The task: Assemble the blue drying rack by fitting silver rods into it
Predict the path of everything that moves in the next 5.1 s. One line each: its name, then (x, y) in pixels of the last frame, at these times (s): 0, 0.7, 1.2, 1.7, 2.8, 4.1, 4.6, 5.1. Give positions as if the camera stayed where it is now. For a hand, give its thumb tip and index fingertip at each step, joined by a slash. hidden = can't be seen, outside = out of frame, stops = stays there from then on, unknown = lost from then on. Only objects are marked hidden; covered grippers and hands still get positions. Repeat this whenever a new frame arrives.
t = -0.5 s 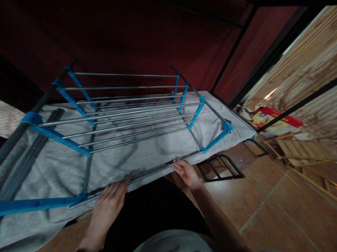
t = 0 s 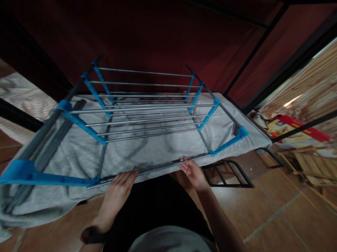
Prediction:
right hand: (185, 162)/(186, 161) (186, 163)/(187, 161) (185, 163)/(187, 161) (185, 162)/(187, 162) (185, 161)/(187, 161) (185, 163)/(186, 163) (184, 163)/(185, 164) (168, 172)/(167, 169)

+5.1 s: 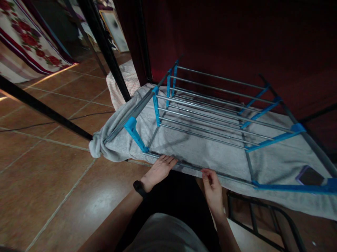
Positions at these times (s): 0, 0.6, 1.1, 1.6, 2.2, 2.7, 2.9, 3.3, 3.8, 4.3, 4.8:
left hand: (171, 166)/(178, 163) (161, 163)/(164, 158) unknown
right hand: (204, 175)/(202, 171) (192, 170)/(184, 162) (194, 170)/(186, 161) (195, 170)/(186, 161) (194, 168)/(186, 160) (194, 169)/(185, 160) (194, 170)/(185, 162) (194, 170)/(185, 162) (192, 169)/(185, 163) stops

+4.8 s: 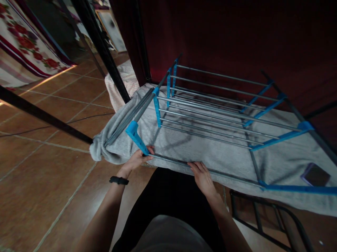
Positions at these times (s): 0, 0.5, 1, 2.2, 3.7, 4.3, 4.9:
blue drying rack with silver rods: (205, 120) (206, 118) (206, 118) (206, 121) (206, 119) (213, 118) (213, 118)
left hand: (154, 158)/(153, 155) (155, 158)/(153, 155) (157, 156)/(153, 146) (174, 164)/(171, 162) (169, 161)/(167, 160) stops
right hand: (194, 170)/(186, 163) (192, 169)/(187, 163) (215, 175)/(213, 169) (226, 179)/(227, 177) (226, 178)/(226, 175) stops

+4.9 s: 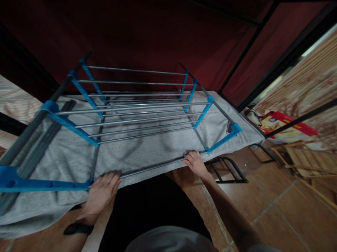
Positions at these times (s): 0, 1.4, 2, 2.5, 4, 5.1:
blue drying rack with silver rods: (153, 115) (147, 118) (145, 119) (146, 119) (148, 114) (150, 119)

